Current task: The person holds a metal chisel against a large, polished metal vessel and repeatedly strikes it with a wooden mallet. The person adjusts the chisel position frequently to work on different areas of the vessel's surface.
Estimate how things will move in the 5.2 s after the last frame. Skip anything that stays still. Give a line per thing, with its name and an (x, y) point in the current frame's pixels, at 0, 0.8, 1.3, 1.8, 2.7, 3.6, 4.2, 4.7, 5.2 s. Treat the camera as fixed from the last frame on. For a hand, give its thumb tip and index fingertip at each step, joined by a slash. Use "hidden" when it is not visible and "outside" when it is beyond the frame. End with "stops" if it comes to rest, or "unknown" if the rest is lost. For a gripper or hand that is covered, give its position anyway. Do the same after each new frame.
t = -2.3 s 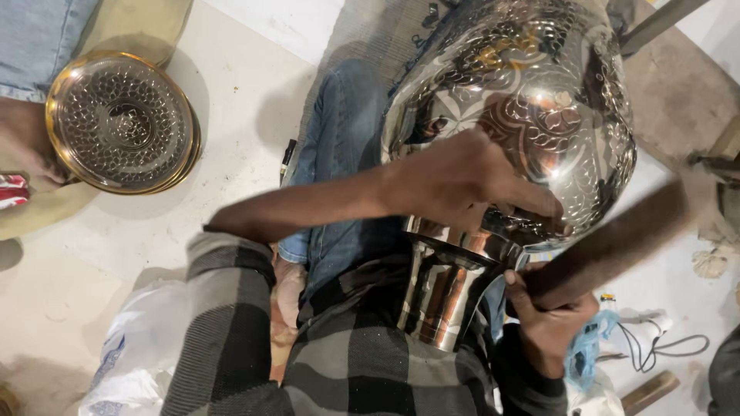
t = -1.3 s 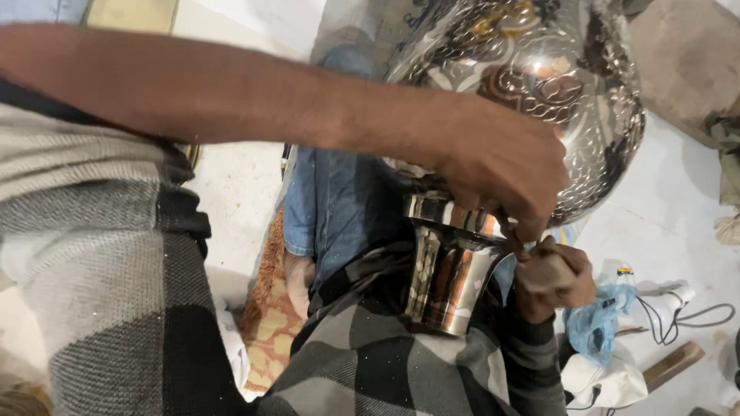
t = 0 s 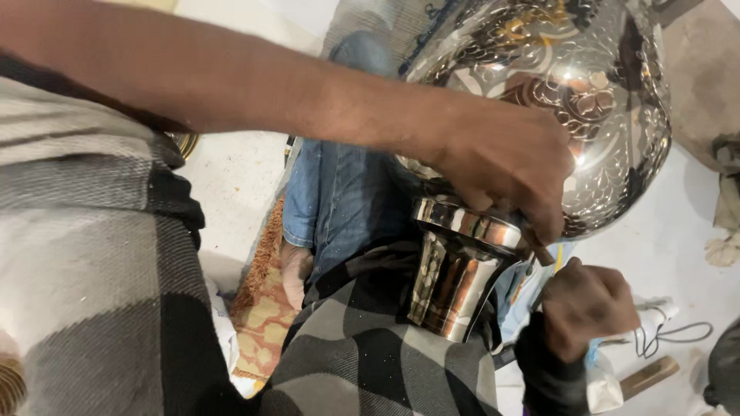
wooden mallet: (578, 300) (609, 208) (616, 224) (632, 345) (498, 309) (578, 251) (573, 249) (576, 331) (553, 288)
thin metal chisel: (535, 244) (474, 178) (510, 199) (508, 248) (451, 253) (460, 205) (452, 222) (450, 244) (480, 223)
large engraved metal vessel: (534, 121) (534, 121) (534, 121) (534, 121) (534, 121) (534, 121) (534, 121) (534, 121) (463, 118)
left hand: (521, 206)/(519, 216) (466, 192)/(501, 160) (488, 196)/(525, 198) (499, 201)/(514, 235) (472, 229)/(465, 229) (435, 183)/(462, 190) (441, 211)/(467, 222) (443, 203)/(443, 223) (482, 160)/(524, 161)
right hand: (564, 263)/(569, 272) (628, 270)/(646, 270) (540, 268)/(556, 266) (542, 280)/(567, 284) (531, 266)/(531, 276) (571, 303)/(587, 276) (511, 264)/(528, 269) (533, 272)/(553, 275) (498, 253)/(516, 259)

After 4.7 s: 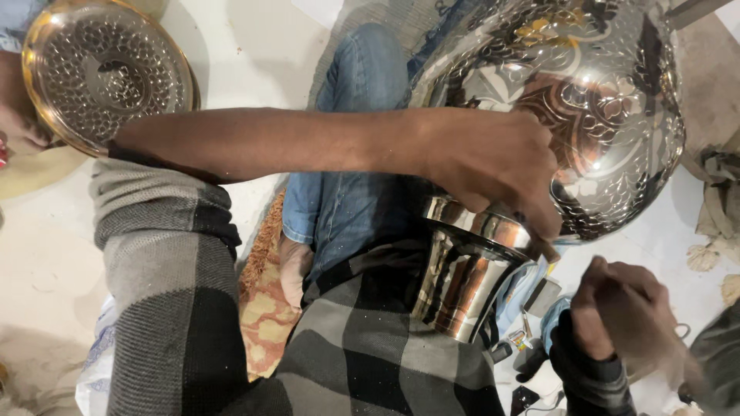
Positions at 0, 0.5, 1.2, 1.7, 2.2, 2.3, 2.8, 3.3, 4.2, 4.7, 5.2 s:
wooden mallet: (642, 333) (618, 290) (623, 263) (584, 302) (636, 322) (608, 275) (610, 171) (531, 89) (682, 46) (554, 32) (538, 92)
thin metal chisel: (541, 245) (575, 225) (625, 194) (588, 225) (578, 213) (587, 203) (547, 169) (511, 139) (552, 124) (516, 124) (505, 135)
large engraved metal vessel: (543, 125) (546, 124) (526, 101) stops
left hand: (533, 204)/(534, 225) (592, 162)/(654, 165) (556, 164)/(631, 195) (580, 194)/(603, 216) (567, 183)/(576, 206) (554, 164)/(595, 204) (508, 135)/(558, 124) (483, 149)/(506, 127) (500, 119)/(564, 107) (483, 137)/(522, 98) (485, 126)/(517, 108)
right hand: (594, 274)/(614, 277) (559, 254)/(577, 260) (541, 255)/(558, 252) (546, 257)/(552, 266) (583, 241)/(605, 257) (570, 272)/(604, 252) (655, 225)/(670, 209) (667, 169)/(669, 130) (662, 161)/(689, 131) (683, 122)/(686, 73) (659, 129)/(648, 84)

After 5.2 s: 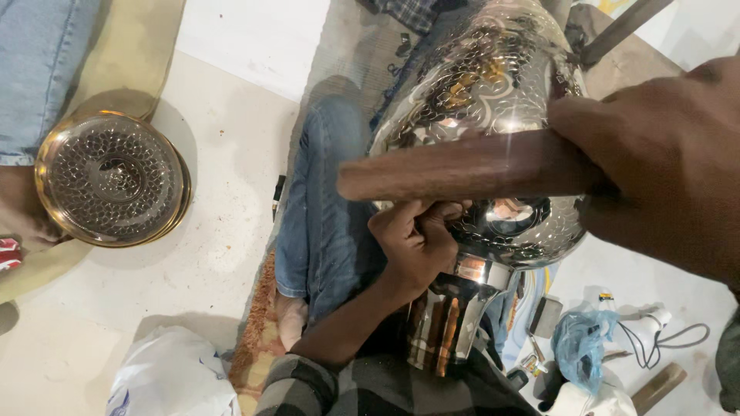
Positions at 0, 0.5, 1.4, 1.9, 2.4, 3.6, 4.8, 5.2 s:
wooden mallet: (474, 168) (453, 164) (472, 120) (515, 131) (443, 146) (562, 232) (463, 117) (411, 155)
thin metal chisel: (453, 208) (455, 205) (480, 201) (434, 180) (448, 195) (470, 218) (457, 201) (447, 201)
left hand: (435, 200)/(457, 184) (435, 202)/(451, 179) (450, 216)/(473, 193) (442, 193)/(439, 169) (438, 195)/(449, 188) (467, 220)/(502, 217) (428, 210)/(455, 182) (423, 212)/(442, 199)
right hand: (589, 192)/(568, 153) (569, 179)/(557, 139) (592, 204)/(590, 166) (556, 218)/(567, 176) (560, 181)/(545, 127) (602, 290)/(623, 260) (587, 197)/(582, 154) (549, 201)/(549, 162)

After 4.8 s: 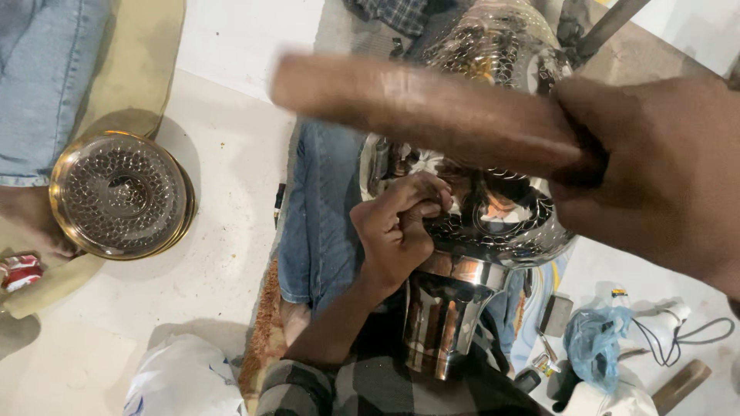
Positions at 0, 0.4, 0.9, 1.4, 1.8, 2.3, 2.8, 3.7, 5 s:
wooden mallet: (439, 116) (384, 158) (422, 188) (488, 200) (552, 113) (440, 179) (695, 225) (596, 225) (476, 243)
thin metal chisel: (439, 202) (429, 203) (439, 201) (449, 200) (457, 199) (415, 186) (372, 173) (472, 241) hidden
left hand: (412, 212)/(435, 183) (406, 215)/(423, 201) (419, 221)/(427, 204) (418, 202)/(437, 191) (419, 217)/(456, 187) (411, 204)/(439, 194) (391, 187)/(375, 158) (467, 232)/(471, 224) (457, 238)/(451, 225)
right hand: (571, 192)/(564, 148) (527, 198)/(525, 157) (544, 197)/(545, 171) (594, 269)/(594, 228) (588, 231)/(592, 191) (567, 222)/(577, 205) (656, 209)/(710, 198) (579, 281)/(628, 243) (590, 303)/(564, 242)

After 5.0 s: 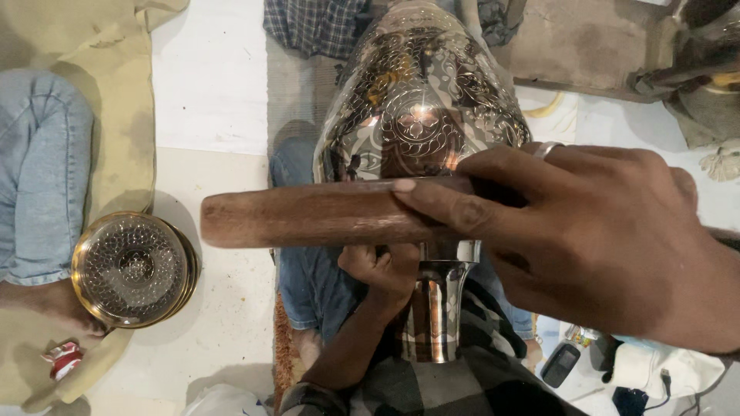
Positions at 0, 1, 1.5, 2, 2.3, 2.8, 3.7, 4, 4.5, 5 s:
wooden mallet: (353, 214) (521, 183) (570, 279) (576, 193) (462, 196) (391, 213) (399, 195) (420, 163) (362, 157) (396, 157)
thin metal chisel: hidden (453, 187) (482, 227) (458, 199) hidden hidden hidden (394, 194) hidden hidden
left hand: (394, 222)/(386, 212) (441, 206)/(453, 179) (469, 218)/(496, 228) (446, 224)/(451, 197) (397, 208)/(408, 207) (392, 224)/(404, 213) (383, 208)/(378, 192) (390, 195)/(390, 188) (383, 199)/(373, 175) (391, 203)/(399, 187)
right hand: (484, 243)/(422, 190) (561, 244)/(558, 174) (542, 274)/(596, 263) (575, 234)/(622, 157) (577, 240)/(513, 167) (529, 244)/(434, 197) (514, 207)/(425, 160) (552, 187)/(479, 144) (495, 174)/(404, 125) (530, 184)/(455, 130)

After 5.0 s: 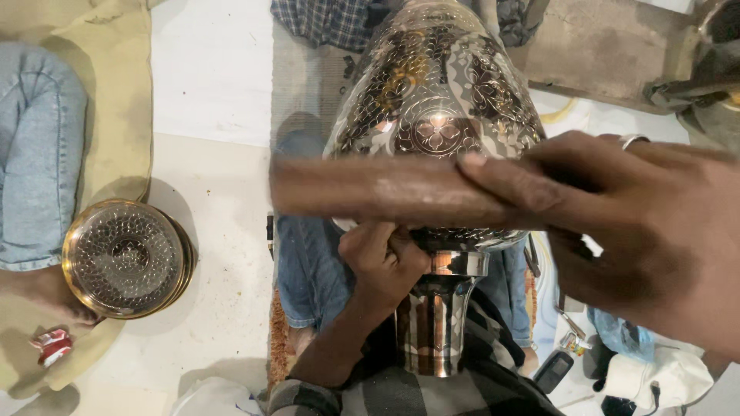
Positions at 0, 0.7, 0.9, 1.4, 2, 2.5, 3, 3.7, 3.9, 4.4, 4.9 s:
wooden mallet: (410, 191) (514, 205) (527, 202) (594, 279) (552, 175) (421, 190) (390, 224) (428, 179) (453, 143) (384, 121) (420, 173)
thin metal chisel: hidden (444, 216) (475, 214) (475, 242) (439, 212) hidden hidden (364, 222) (378, 194) (392, 199) hidden
left hand: (399, 229)/(408, 214) (434, 220)/(444, 209) (423, 205)/(470, 202) (436, 207)/(482, 229) (407, 222)/(439, 201) (399, 237)/(394, 213) (395, 229)/(398, 219) (383, 221)/(365, 198) (389, 202)/(376, 172) (385, 201)/(376, 178) (390, 203)/(404, 197)
right hand: (547, 229)/(476, 172) (600, 264)/(575, 187) (543, 272)/(560, 209) (550, 290)/(574, 277) (597, 253)/(603, 152) (549, 219)/(462, 164) (520, 249)/(429, 210) (542, 222)/(477, 145) (561, 193)/(509, 120) (519, 170)/(442, 91) (539, 186)/(452, 130)

